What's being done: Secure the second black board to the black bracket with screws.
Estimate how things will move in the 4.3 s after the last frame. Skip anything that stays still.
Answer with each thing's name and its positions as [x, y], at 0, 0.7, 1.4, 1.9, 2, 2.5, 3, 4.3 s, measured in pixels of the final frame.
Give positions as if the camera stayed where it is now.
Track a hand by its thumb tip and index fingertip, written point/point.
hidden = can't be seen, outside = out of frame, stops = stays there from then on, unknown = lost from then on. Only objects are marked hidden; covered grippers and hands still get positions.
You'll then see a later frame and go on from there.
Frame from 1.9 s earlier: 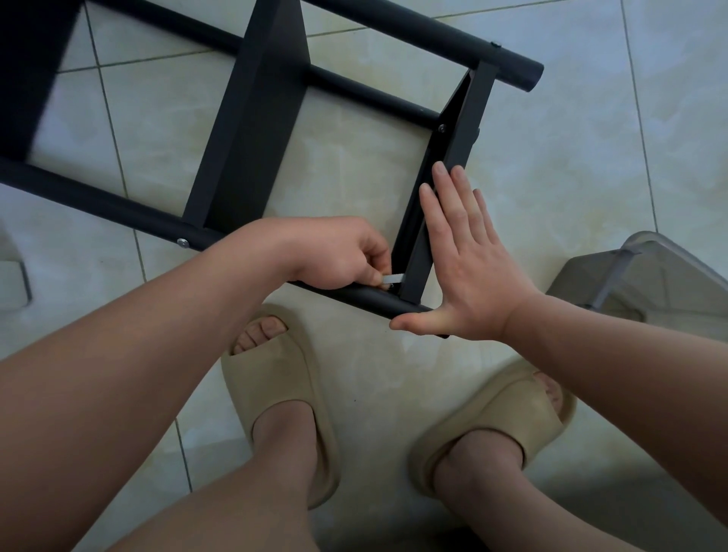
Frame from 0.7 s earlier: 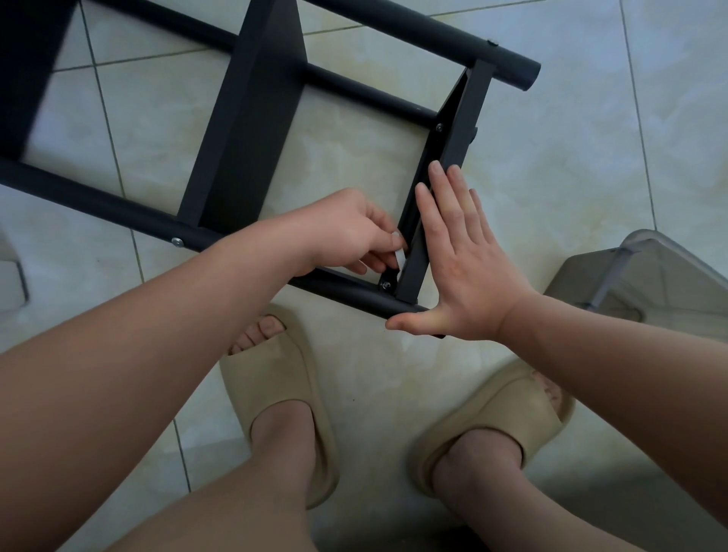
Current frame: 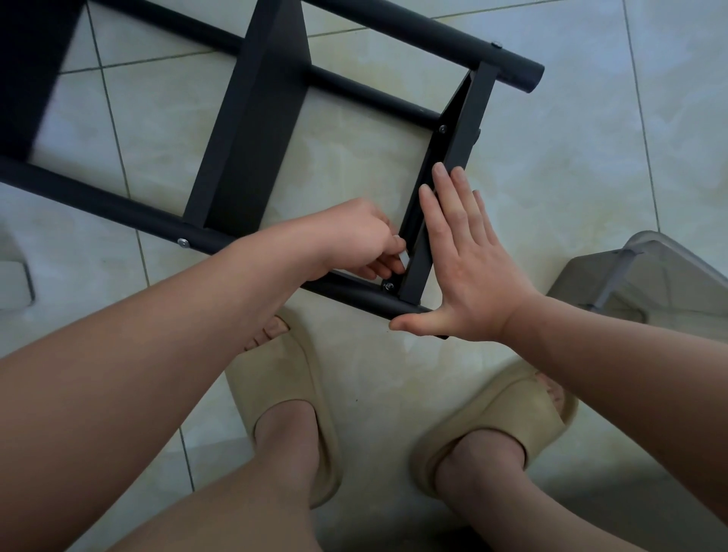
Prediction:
black metal shelf rack: [254, 120] [253, 119] [253, 120] [254, 119] [253, 115] [241, 147] [238, 175] [158, 436]
small silver wrench: [402, 255] [397, 260] [391, 271] [392, 280] [389, 276] outside outside [364, 465]
left hand: [400, 240]/[402, 256] [390, 244]/[397, 259] [381, 263]/[387, 276] [382, 281]/[379, 289] [371, 274]/[367, 283] outside outside [308, 477]/[318, 453]
right hand: [383, 311]/[427, 186] [381, 311]/[426, 187] [380, 310]/[425, 185] [382, 315]/[422, 189] [382, 320]/[418, 190] [449, 115]/[478, 9] [452, 153]/[497, 97] outside/[563, 463]

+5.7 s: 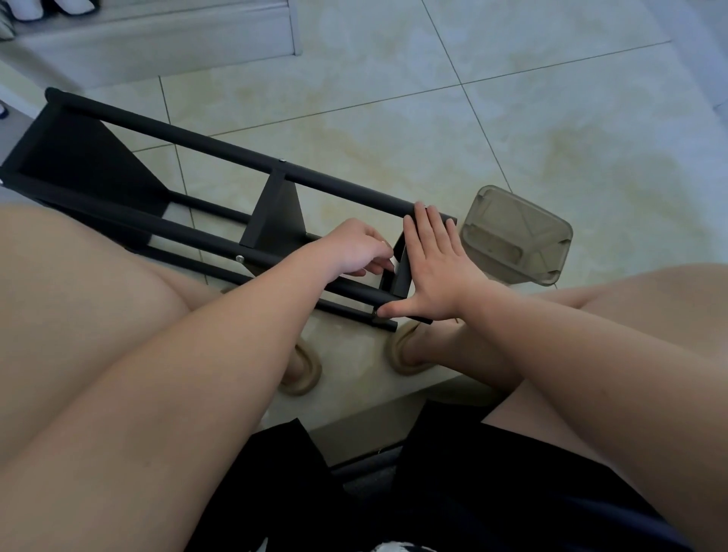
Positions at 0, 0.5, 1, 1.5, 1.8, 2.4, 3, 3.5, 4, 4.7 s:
small silver wrench: [392, 261] [396, 259] [396, 262] [395, 263] [395, 264] [392, 269] [387, 275] [385, 283] [385, 274] [394, 255]
left hand: [388, 249]/[390, 253] [395, 248]/[398, 254] [395, 258]/[398, 258] [394, 257]/[396, 259] [395, 259]/[398, 260] [388, 255]/[392, 265] [375, 268]/[381, 279] [372, 281]/[378, 283] [378, 268]/[386, 272] [393, 249]/[398, 253]

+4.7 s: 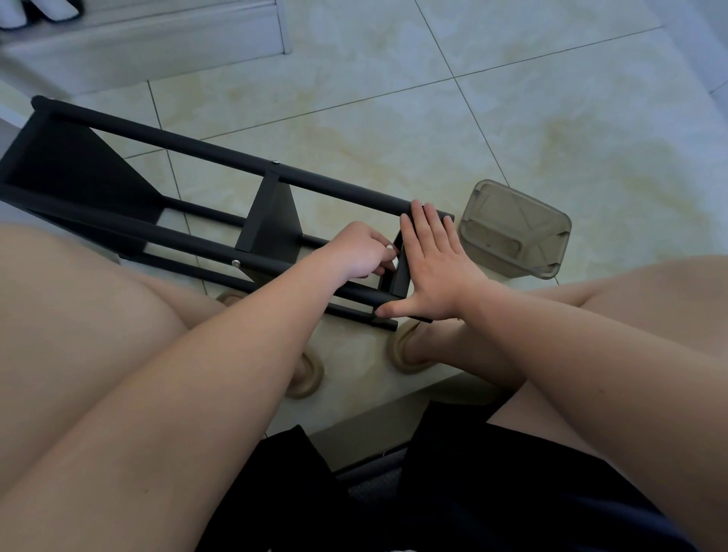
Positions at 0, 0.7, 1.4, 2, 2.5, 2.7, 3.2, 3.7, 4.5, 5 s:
small silver wrench: [392, 255] [392, 263] [389, 272] [387, 277] [386, 283] [379, 282] [391, 273] [393, 259] [393, 265] [390, 271]
left hand: [391, 249]/[396, 253] [390, 255]/[391, 266] [380, 264]/[385, 274] [376, 273]/[382, 284] [375, 280]/[379, 284] [373, 278]/[378, 278] [387, 265]/[393, 274] [391, 253]/[396, 249] [392, 256]/[391, 266] [382, 260]/[388, 270]

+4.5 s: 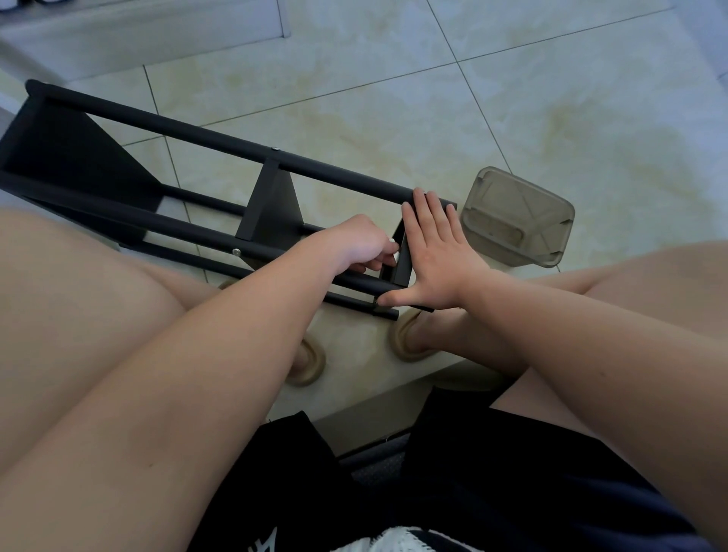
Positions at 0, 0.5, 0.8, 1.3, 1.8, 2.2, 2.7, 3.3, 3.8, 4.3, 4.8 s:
black metal shelf rack: [267, 206] [268, 207] [268, 206] [268, 206] [268, 206] [254, 224] [274, 206] [329, 188] [339, 196] [329, 194] [334, 186]
small silver wrench: [396, 253] [392, 259] [390, 261] [389, 267] [389, 271] [297, 174] [314, 185] [332, 197] [342, 204] [336, 219] [353, 214]
left hand: [395, 244]/[394, 254] [385, 248]/[390, 258] [382, 253]/[387, 264] [379, 264]/[383, 276] [373, 269]/[369, 278] [274, 169]/[272, 169] [294, 198]/[296, 210] [311, 200]/[317, 205] [321, 205]/[329, 213] [327, 218]/[333, 229] [345, 213]/[347, 212]
right hand: [374, 298]/[409, 201] [374, 298]/[408, 201] [373, 298]/[408, 202] [374, 296]/[408, 200] [375, 299]/[409, 201] [352, 260]/[359, 204] [388, 261]/[385, 251] [395, 225]/[387, 196] [385, 223]/[389, 186] [348, 232]/[358, 156] [354, 232]/[361, 157]

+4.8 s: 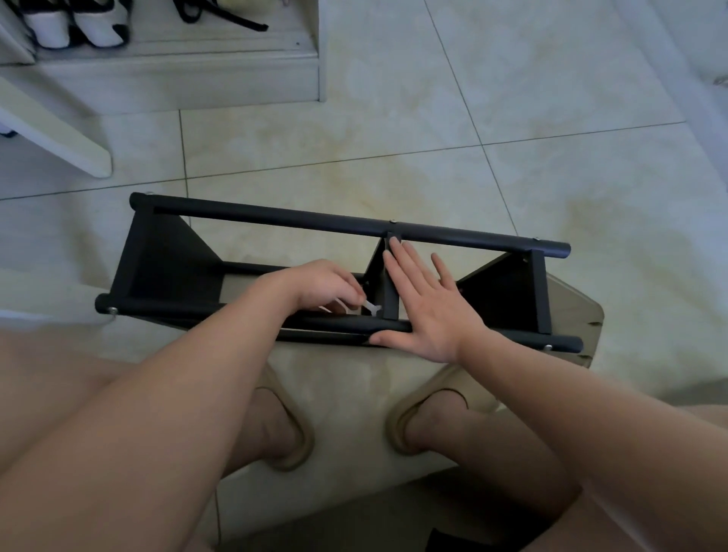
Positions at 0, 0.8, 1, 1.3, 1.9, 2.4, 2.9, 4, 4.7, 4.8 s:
small silver wrench: [370, 306] [376, 284] [376, 288] [376, 288] [376, 286] [377, 292] [375, 299] [375, 287] stops
left hand: [361, 304]/[364, 304] [382, 283]/[381, 288] [383, 287]/[381, 292] [383, 285]/[380, 289] [383, 286]/[381, 288] [376, 284]/[378, 290] [366, 299]/[372, 306] [382, 284]/[376, 285] [376, 277]/[380, 275] [377, 280]/[380, 279]

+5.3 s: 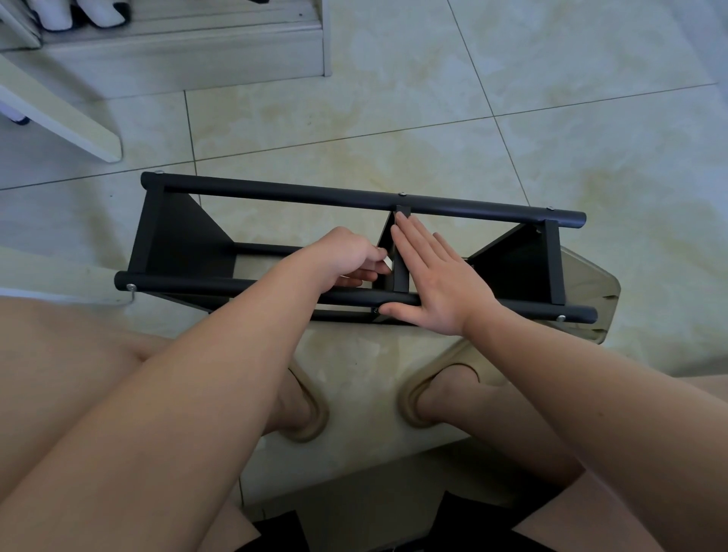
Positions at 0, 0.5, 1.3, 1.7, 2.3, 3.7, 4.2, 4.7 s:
small silver wrench: [387, 261] [385, 264] [384, 274] [383, 280] [385, 266] [386, 259] [386, 260] [386, 267]
left hand: [384, 251]/[384, 257] [379, 254]/[385, 262] [372, 274]/[379, 280] [371, 286]/[379, 290] [381, 267]/[389, 269] [384, 257]/[390, 254] [387, 253]/[385, 259] [378, 259]/[386, 266]

